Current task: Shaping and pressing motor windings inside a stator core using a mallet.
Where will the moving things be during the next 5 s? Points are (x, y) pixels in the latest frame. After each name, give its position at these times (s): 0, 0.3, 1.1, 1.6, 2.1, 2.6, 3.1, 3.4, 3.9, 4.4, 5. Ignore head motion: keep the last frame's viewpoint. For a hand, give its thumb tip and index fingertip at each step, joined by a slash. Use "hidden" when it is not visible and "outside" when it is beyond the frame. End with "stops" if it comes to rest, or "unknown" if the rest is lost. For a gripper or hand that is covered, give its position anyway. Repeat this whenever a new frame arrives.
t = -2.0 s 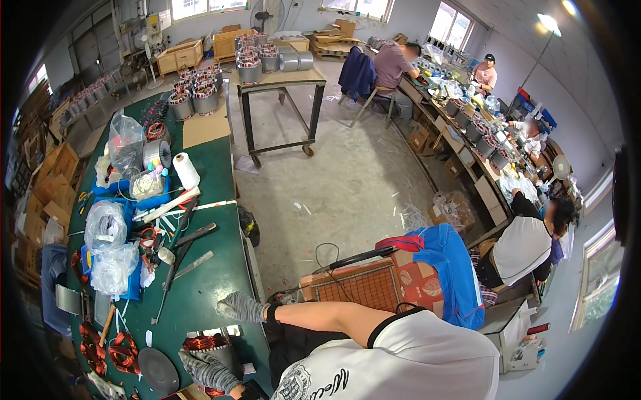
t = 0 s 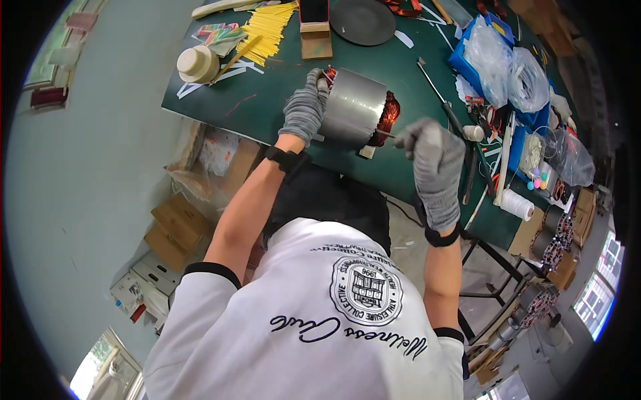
steel stator core with copper windings: (355, 110) (353, 110) (354, 102) (366, 101) (352, 103) (333, 106) (339, 112) (347, 113) (350, 113) (332, 109) (257, 112)
long steel scissors: (391, 136) (371, 151) hidden hidden (385, 91) (442, 156) (459, 138) stops
left hand: (321, 83)/(317, 71) (368, 106)/(374, 83) (381, 101)/(385, 82) (388, 119)/(394, 98) (398, 124)/(397, 103) (381, 125)/(387, 103) (351, 81)/(356, 64) (301, 75)/(300, 87) (313, 92)/(320, 104) (292, 107)/(300, 104) (228, 99)/(236, 102)
right hand: (417, 135)/(404, 144) (354, 169)/(369, 169) (371, 99)/(369, 129) (249, 159)/(270, 154) (456, 81)/(436, 96) (443, 185)/(444, 178) (448, 158)/(439, 153) (405, 149)/(394, 147) (385, 121)/(375, 124) (365, 113)/(359, 126) (291, 120)/(291, 117)

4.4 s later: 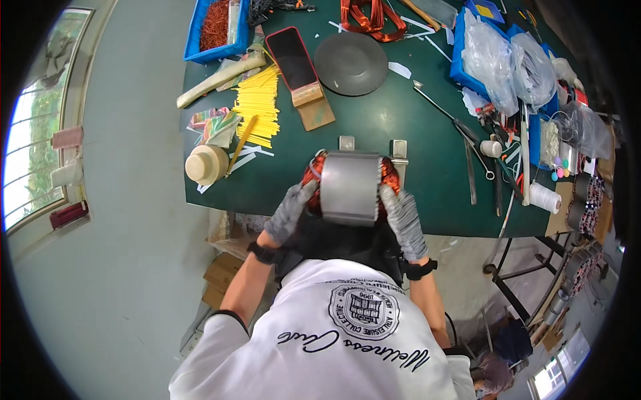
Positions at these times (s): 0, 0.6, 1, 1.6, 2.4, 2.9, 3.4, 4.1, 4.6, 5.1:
steel stator core with copper windings: (351, 187) (281, 197) (279, 192) (278, 194) (375, 193) (385, 182) (388, 179) (392, 166) (389, 193) (390, 193)
metal two-roller stand: (375, 153) (375, 153) (375, 170) (426, 109) stops
long white mallet stick: (525, 157) (525, 157) (525, 157) (525, 157) (525, 157) (525, 157) (521, 152) (520, 209) (430, 202) (471, 207)
left hand: (313, 198)/(319, 186) (249, 194)/(256, 189) (244, 181)/(256, 181) (246, 193)/(256, 189) (345, 192)/(338, 186) (384, 207)/(390, 178) (392, 185)/(395, 156) (405, 153)/(401, 134) (399, 218)/(405, 181) (398, 221)/(406, 187)
right hand: (383, 187)/(380, 195) (315, 199)/(314, 193) (378, 195)/(378, 193) (309, 192)/(307, 183) (405, 190)/(402, 204) (425, 138)/(425, 129) (517, 180)/(526, 177) (490, 231)/(492, 225) (418, 240)/(439, 216) (422, 242)/(442, 220)

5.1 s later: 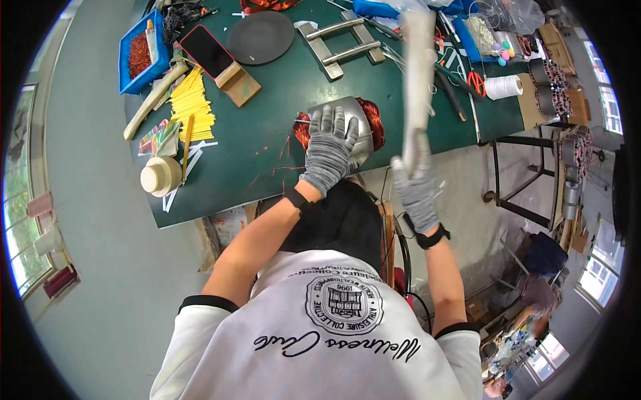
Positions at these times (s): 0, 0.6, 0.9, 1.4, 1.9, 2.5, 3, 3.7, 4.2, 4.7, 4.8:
steel stator core with copper windings: (340, 131) (340, 128) (342, 130) (335, 121) (336, 110) (321, 118) (329, 147) (332, 149) (327, 141) (325, 128) (324, 125)
long white mallet stick: (417, 90) (381, 111) (379, 114) (373, 102) (421, 77) (369, 88) (366, 115) (376, 124) (362, 116) (408, 84) (359, 102)
left hand: (361, 156)/(352, 117) (359, 153)/(350, 112) (361, 158)/(354, 121) (352, 132)/(340, 97) (332, 124)/(328, 102) (305, 131)/(306, 135) (292, 133)/(305, 138) (296, 138)/(309, 139) (288, 120)/(302, 123) (291, 120)/(300, 131) (289, 115)/(299, 125)
right hand: (392, 161)/(399, 126) (391, 159)/(396, 123) (391, 160)/(395, 122) (383, 151)/(392, 121) (382, 144)/(395, 115) (370, 114)/(370, 111) (373, 164)/(379, 130) (387, 167)/(391, 133) (377, 163)/(382, 132) (373, 147)/(377, 120) (366, 152)/(369, 120)

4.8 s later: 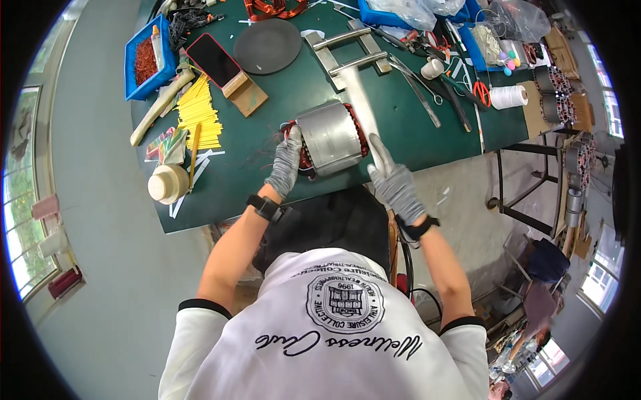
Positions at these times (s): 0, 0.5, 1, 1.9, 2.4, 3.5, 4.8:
steel stator core with copper windings: (330, 138) (322, 126) (322, 155) (321, 147) (316, 135) (325, 162) (336, 157)
long white mallet stick: (365, 118) (380, 102) (392, 92) (391, 97) (350, 97) (370, 136) (389, 109)
left hand: (295, 128)/(304, 138) (297, 138)/(302, 142) (282, 146)/(300, 153) (295, 150)/(298, 155) (286, 136)/(287, 138) (293, 135)/(294, 139) (351, 195)/(356, 175)
right hand: (371, 167)/(374, 136) (372, 133)/(390, 106) (377, 159)/(385, 125) (373, 174)/(372, 138) (367, 159)/(364, 120) (360, 169)/(365, 157) (393, 148)/(405, 136)

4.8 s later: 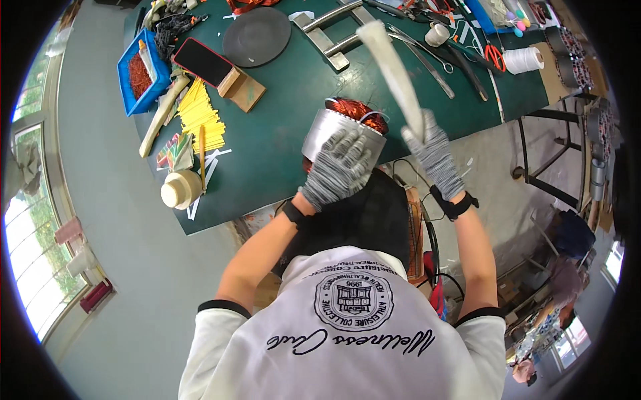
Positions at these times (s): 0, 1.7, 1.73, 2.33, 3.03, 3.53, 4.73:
steel stator core with copper windings: (344, 140) (319, 133) (320, 132) (338, 156) (332, 151) (317, 137) (316, 146)
long white mallet stick: (395, 82) (363, 51) (358, 53) (378, 63) (368, 77) (356, 70) (337, 93)
left hand: (363, 178)/(366, 156) (297, 148)/(284, 138) (296, 151)/(288, 141) (299, 165)/(317, 162) (290, 153)/(312, 150) (278, 146)/(296, 135) (272, 152)/(296, 144)
right hand: (404, 124)/(416, 109) (371, 93)/(377, 88) (365, 95)/(369, 92) (387, 115)/(397, 110) (382, 135)/(397, 121) (378, 110)/(396, 96) (361, 125)/(378, 104)

